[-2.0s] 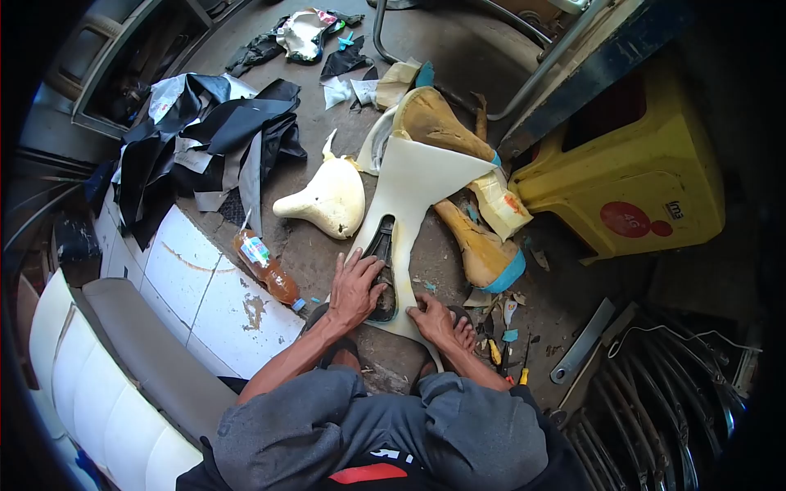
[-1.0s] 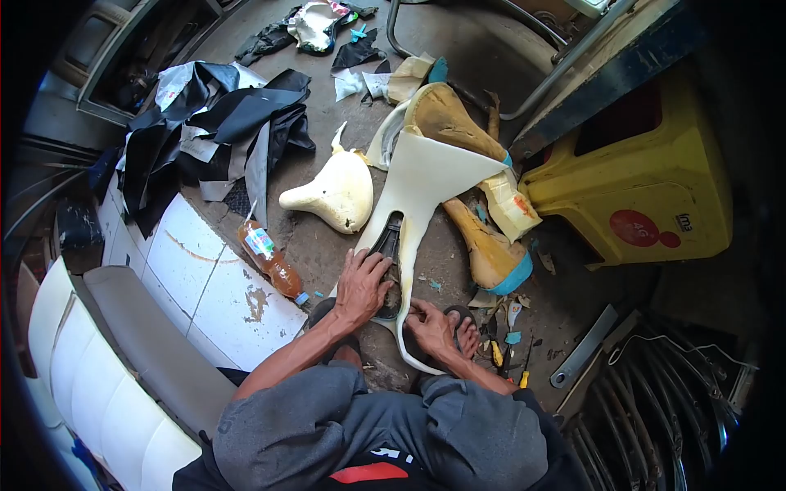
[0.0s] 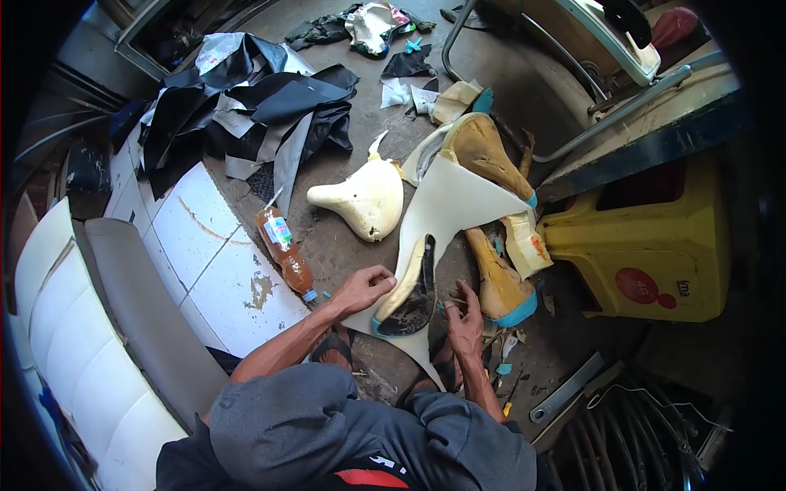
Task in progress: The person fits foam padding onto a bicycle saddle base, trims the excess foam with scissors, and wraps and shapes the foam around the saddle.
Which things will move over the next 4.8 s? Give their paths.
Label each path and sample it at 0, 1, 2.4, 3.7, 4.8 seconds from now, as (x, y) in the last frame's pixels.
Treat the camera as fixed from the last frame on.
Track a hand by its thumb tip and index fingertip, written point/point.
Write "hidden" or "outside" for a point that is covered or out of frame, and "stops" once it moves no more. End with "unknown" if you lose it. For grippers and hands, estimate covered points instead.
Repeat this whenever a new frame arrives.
black saddle base with blue trim: (410, 295) (397, 294) (392, 297) (385, 299) (346, 298)
plastic bottle of amber glue: (285, 252) (278, 255) (273, 246) stops
left hand: (394, 282)/(389, 280) (288, 261)/(267, 265) (372, 312)/(362, 286) (370, 310)/(366, 288) (280, 248)/(247, 251)
right hand: (452, 305)/(461, 283) (442, 287)/(446, 262) (432, 270)/(430, 240) (432, 263)/(423, 237) (438, 293)/(440, 259)

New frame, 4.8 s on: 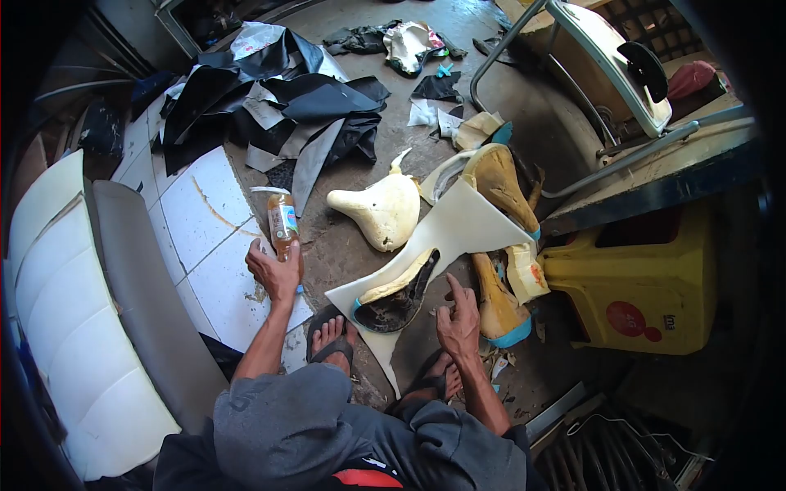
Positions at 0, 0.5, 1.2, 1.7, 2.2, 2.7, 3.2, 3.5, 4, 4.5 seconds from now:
black saddle base with blue trim: (398, 300) (398, 300) (398, 300) (385, 297) stops
left hand: (294, 244)/(259, 242) (300, 234)/(305, 232) (300, 244)/(267, 238) (334, 288)/(353, 294) (333, 288)/(351, 289) (335, 286)/(351, 290) (334, 286)/(350, 289) (332, 284)/(349, 287) (328, 282)/(339, 281) (299, 241)/(287, 237)
right hand: (445, 307)/(451, 276) (362, 317)/(355, 285) (384, 301)/(374, 273) (348, 332)/(354, 294) (361, 345)/(352, 322) (360, 342)/(352, 318) (360, 341)/(349, 318) (377, 352)/(364, 328) (403, 306)/(411, 266) (380, 316)/(384, 280)

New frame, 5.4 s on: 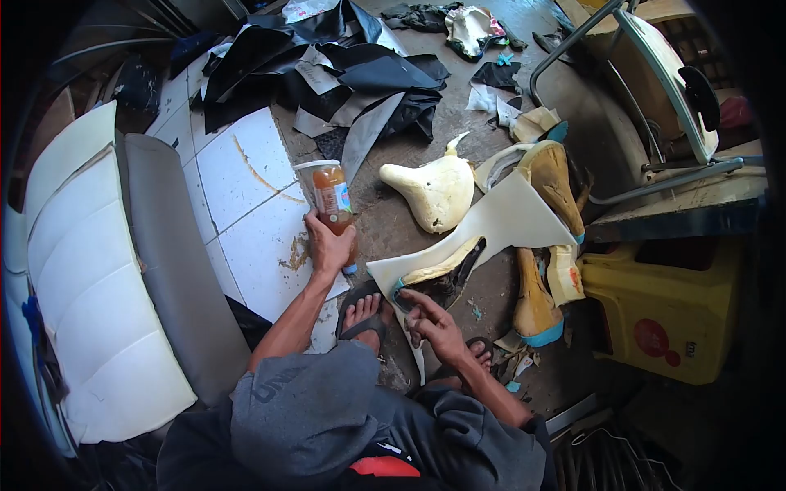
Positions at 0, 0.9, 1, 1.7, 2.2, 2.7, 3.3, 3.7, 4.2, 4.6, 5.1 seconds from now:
cream foam sheet: (493, 221) (503, 224) (502, 222) (506, 218) (511, 212) (519, 216) (501, 221) (496, 219) (496, 219) (496, 219) (488, 217)
black saddle base with blue trim: (442, 281) (456, 286) (454, 286) (494, 273) (493, 272) (510, 266) (462, 294) (448, 283) (448, 283) (448, 283) (435, 285)
plastic bottle of amber glue: (335, 215) (333, 220) (333, 220) (333, 220) (333, 220) (333, 220) (333, 220) (334, 219) (352, 210) (340, 209) (331, 222)
left hand: (353, 224)/(320, 210) (427, 271)/(423, 249) (427, 266)/(423, 247) (477, 241)/(464, 226) (488, 231)/(472, 217) (499, 239)/(488, 217) (415, 302)/(409, 281) (348, 218)/(313, 209) (364, 202)/(359, 199) (356, 209)/(321, 201) (437, 244)/(437, 257)
right hand: (412, 324)/(404, 291) (431, 339)/(418, 315) (440, 345)/(427, 325) (489, 316)/(468, 296) (506, 325)/(490, 306) (503, 304)/(477, 277) (523, 315)/(512, 287) (484, 310)/(478, 274) (395, 311)/(399, 277) (435, 294)/(424, 262) (477, 243)/(467, 233)

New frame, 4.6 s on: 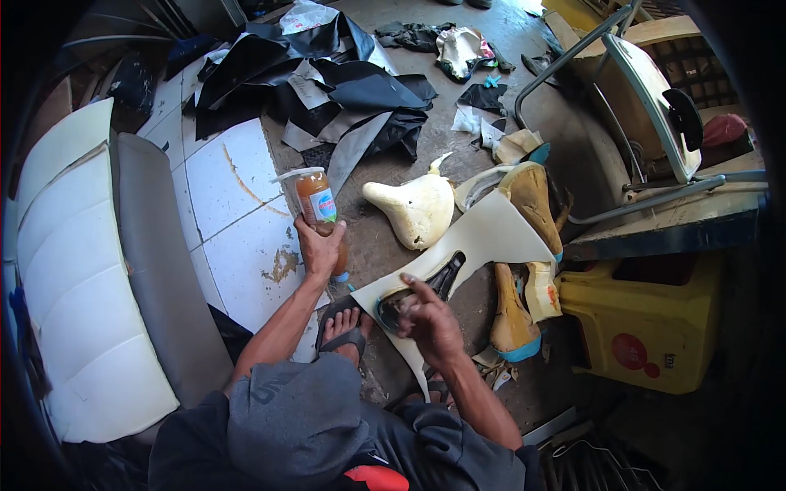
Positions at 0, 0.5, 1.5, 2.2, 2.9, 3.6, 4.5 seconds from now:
black saddle base with blue trim: (424, 290) (414, 301) (419, 300) (422, 299) (422, 299) (400, 302) (403, 303)
plastic bottle of amber glue: (324, 223) (314, 236) (314, 236) (314, 236) (321, 232) (313, 226) (313, 226)
left hand: (339, 225)/(306, 215) (417, 261)/(416, 274) (411, 249)/(423, 274) (335, 231)/(302, 217) (331, 222)/(312, 221) (395, 249)/(401, 271) (405, 240)/(423, 265)
right hand: (414, 309)/(404, 279) (456, 260)/(447, 251) (373, 330)/(380, 306) (376, 329)/(377, 302) (363, 317)/(365, 289) (409, 287)/(412, 272) (420, 295)/(412, 281)

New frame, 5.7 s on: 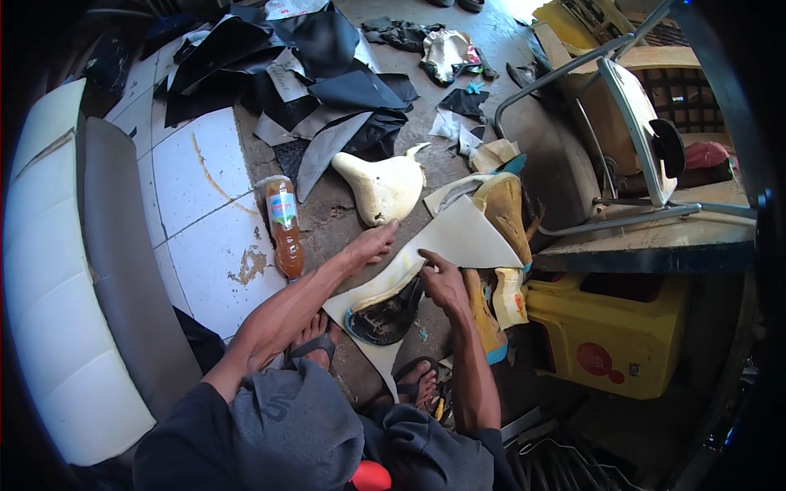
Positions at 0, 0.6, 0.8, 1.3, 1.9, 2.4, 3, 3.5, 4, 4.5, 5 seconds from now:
black saddle base with blue trim: (388, 312) (388, 312) (388, 312) (388, 312) (400, 306) (411, 300) (414, 306) (409, 311) stops
plastic bottle of amber glue: (285, 228) (296, 221) (305, 218) (295, 220) (295, 220) (295, 220) (295, 220) (285, 229) (302, 227) stops
left hand: (393, 217)/(393, 233) (308, 209)/(293, 209) (317, 203)/(302, 205) (366, 265)/(348, 229) (399, 306)/(382, 265) (400, 304)/(378, 265) (398, 304)/(370, 262) (298, 217)/(259, 199) (307, 208)/(286, 208) (368, 268)/(342, 226) (397, 310)/(410, 290)
right hand: (425, 274)/(420, 256) (345, 308)/(344, 282) (344, 301)/(340, 278) (428, 254)/(422, 241) (429, 262)/(420, 245) (440, 256)/(421, 250) (451, 285)/(438, 266) (459, 288)/(459, 270) (345, 306)/(345, 276) (427, 266)/(423, 251) (441, 261)/(433, 246)

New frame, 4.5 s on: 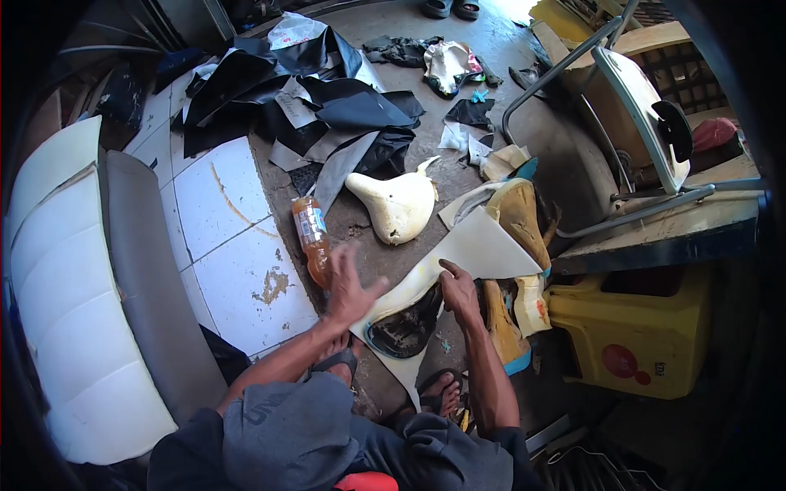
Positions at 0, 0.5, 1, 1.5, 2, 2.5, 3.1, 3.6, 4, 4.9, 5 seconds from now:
black saddle base with blue trim: (408, 325) (423, 324) (435, 322) (441, 327) (438, 329) (438, 329) (438, 329) (430, 322) (432, 322) (410, 326) (410, 326)
plastic bottle of amber glue: (314, 243) (314, 243) (314, 243) (314, 243) (318, 244) (333, 243) (310, 239) stops
left hand: (384, 282)/(356, 244) (415, 323)/(426, 303) (412, 321)/(420, 299) (407, 306)/(405, 279) (335, 243)/(322, 246) (339, 234)/(336, 236) (373, 290)/(355, 261) (405, 330)/(415, 312) (407, 330)/(419, 312) (357, 298)/(372, 274) (321, 277)/(335, 250)
right hand: (443, 278)/(439, 263) (458, 273)/(449, 258) (469, 285)/(459, 263) (461, 322)/(460, 301) (435, 312)/(432, 292) (375, 314)/(370, 288) (429, 277)/(423, 270) (468, 284)/(459, 278) (462, 297)/(458, 286) (429, 289)/(425, 273) (383, 282)/(379, 268)

